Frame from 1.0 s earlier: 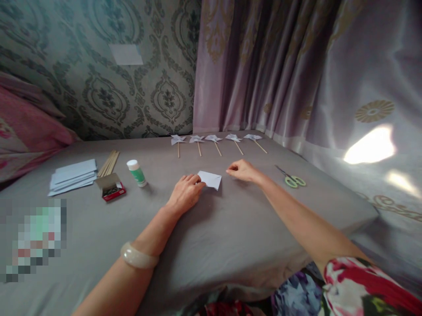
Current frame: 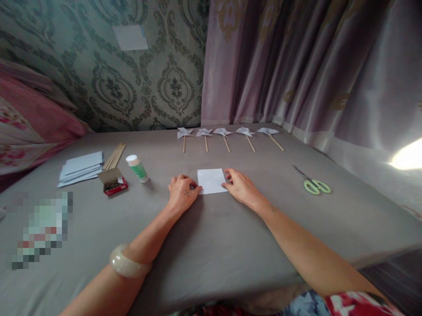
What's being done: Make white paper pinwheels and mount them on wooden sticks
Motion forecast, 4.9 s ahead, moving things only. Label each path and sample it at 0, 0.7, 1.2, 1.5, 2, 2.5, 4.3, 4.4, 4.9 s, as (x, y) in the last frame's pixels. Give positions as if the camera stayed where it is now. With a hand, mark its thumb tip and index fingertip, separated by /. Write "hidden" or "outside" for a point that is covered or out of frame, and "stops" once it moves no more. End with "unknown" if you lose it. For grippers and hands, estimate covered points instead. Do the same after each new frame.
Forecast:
green and white glue stick: (138, 169) (138, 169) (138, 169) (138, 169) (137, 169) (175, 163) (223, 163) (221, 163) (217, 167)
left hand: (199, 187)/(197, 189) (198, 182)/(201, 184) (152, 162)/(146, 158) (143, 166)/(124, 160) (144, 170)/(133, 167) (182, 166)/(175, 160) (216, 194)/(215, 196) stops
right hand: (225, 183)/(223, 173) (212, 195)/(212, 187) (211, 195)/(211, 184) (210, 194)/(211, 183) (210, 194)/(212, 187) (210, 193)/(213, 184) (222, 157)/(228, 162) (220, 160)/(226, 163) (215, 165)/(220, 168)

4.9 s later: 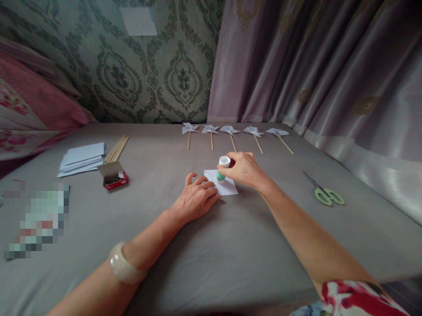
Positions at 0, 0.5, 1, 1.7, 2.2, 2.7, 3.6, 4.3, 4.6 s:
green and white glue stick: (223, 169) (223, 168) (222, 168) (223, 168) (227, 169) (223, 167) (226, 170) (240, 156) (236, 164)
left hand: (220, 196)/(218, 197) (220, 196)/(221, 194) (219, 196)/(221, 194) (219, 195)/(219, 193) (219, 195)/(219, 193) (218, 195)/(220, 193) (218, 196)/(219, 193) (217, 195)/(219, 192) (215, 189)/(219, 189)
right hand: (221, 166)/(226, 170) (217, 172)/(224, 177) (217, 171)/(223, 176) (219, 171)/(224, 175) (221, 172)/(226, 177) (219, 171)/(223, 174) (221, 174)/(227, 178) (236, 154)/(235, 157) (229, 164)/(232, 170)

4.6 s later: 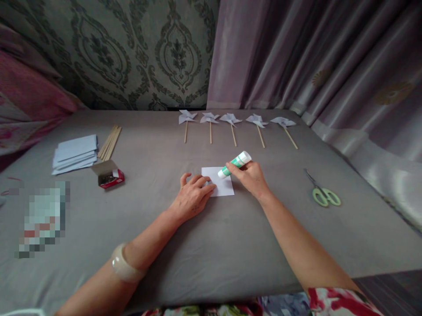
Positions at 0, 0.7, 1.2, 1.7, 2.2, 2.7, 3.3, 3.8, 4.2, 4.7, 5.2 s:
white paper square with diagonal cuts: (218, 182) (217, 182) (217, 182) (217, 182) (218, 182) (217, 182) (217, 182) (217, 182) (218, 182) (218, 182) (225, 186)
green and white glue stick: (234, 165) (221, 169) (221, 169) (222, 168) (221, 168) (221, 169) (220, 169) (223, 169) (221, 170) (242, 155) (232, 148)
left hand: (211, 190)/(216, 189) (210, 193)/(220, 189) (210, 193)/(221, 189) (210, 193)/(221, 189) (210, 193)/(221, 189) (210, 193)/(221, 189) (209, 194)/(221, 189) (210, 193)/(220, 189) (209, 193)/(221, 189) (210, 191)/(219, 188) (237, 161)/(233, 152)
right hand: (226, 166)/(229, 170) (214, 172)/(219, 175) (214, 173)/(219, 175) (213, 173)/(219, 176) (214, 173)/(219, 176) (214, 173)/(220, 176) (213, 174)/(219, 176) (213, 173)/(218, 176) (213, 174)/(218, 176) (241, 152)/(244, 152) (249, 149)/(237, 154)

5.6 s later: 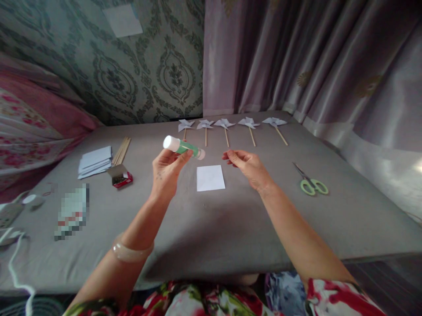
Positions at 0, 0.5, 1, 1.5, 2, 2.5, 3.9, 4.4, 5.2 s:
white paper square with diagonal cuts: (210, 177) (209, 179) (207, 180) (202, 177) (203, 176) (204, 176) (202, 175) (188, 174) (197, 174)
green and white glue stick: (184, 147) (131, 159) (134, 163) (134, 167) (131, 167) stops
left hand: (193, 153)/(188, 146) (139, 160)/(137, 161) (140, 165)/(138, 168) (141, 168)/(136, 174) (139, 169)/(130, 175) (138, 167)/(128, 175) (152, 165)/(154, 175) (186, 180)/(189, 173) (187, 178)/(190, 171)
right hand: (226, 152)/(223, 157) (223, 185)/(222, 183) (219, 188)/(219, 185) (216, 178)/(214, 177) (209, 185)/(210, 185) (204, 191)/(203, 189) (203, 186)/(202, 188) (197, 196)/(187, 191) (200, 188)/(199, 190)

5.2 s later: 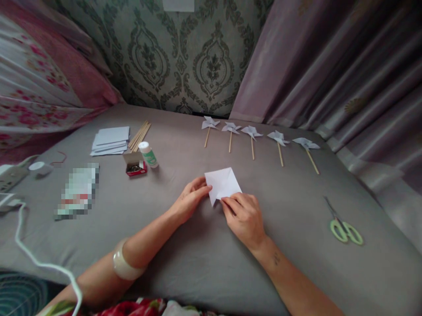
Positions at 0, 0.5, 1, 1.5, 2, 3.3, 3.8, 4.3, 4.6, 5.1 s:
white paper square with diagonal cuts: (223, 184) (228, 190) (228, 188) (228, 185) (227, 185) (228, 184) (228, 184) (228, 183) (228, 183) (231, 187)
left hand: (211, 187)/(213, 177) (216, 202)/(223, 204) (219, 201)/(223, 205) (224, 195)/(223, 199) (226, 198)/(228, 194) (226, 195)/(231, 192) (225, 196)/(230, 194) stops
right hand: (224, 201)/(221, 203) (226, 204)/(226, 208) (229, 202)/(229, 206) (233, 194)/(233, 198) (233, 194)/(233, 197) (234, 194)/(234, 198) (234, 194)/(234, 198) (234, 195)/(234, 198) (234, 194)/(234, 198) (244, 187)/(241, 189)

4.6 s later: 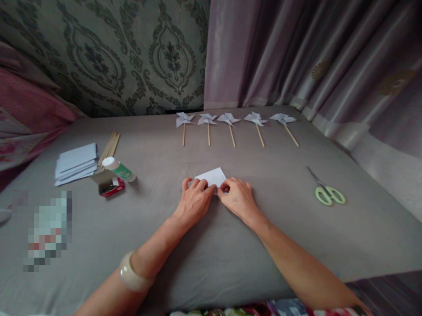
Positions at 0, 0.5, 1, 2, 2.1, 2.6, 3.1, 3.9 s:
left hand: (210, 192)/(215, 191) (212, 193)/(217, 192) (222, 206)/(217, 208) (225, 214)/(215, 218) (225, 213)/(214, 216) (218, 202)/(216, 201) (215, 196)/(220, 196) (204, 191)/(211, 191)
right hand: (221, 189)/(221, 192) (228, 179)/(226, 182) (228, 183)/(219, 182) (222, 187)/(214, 189) (224, 185)/(215, 186) (229, 176)/(231, 177) (233, 173)/(231, 173) (223, 188)/(218, 188)

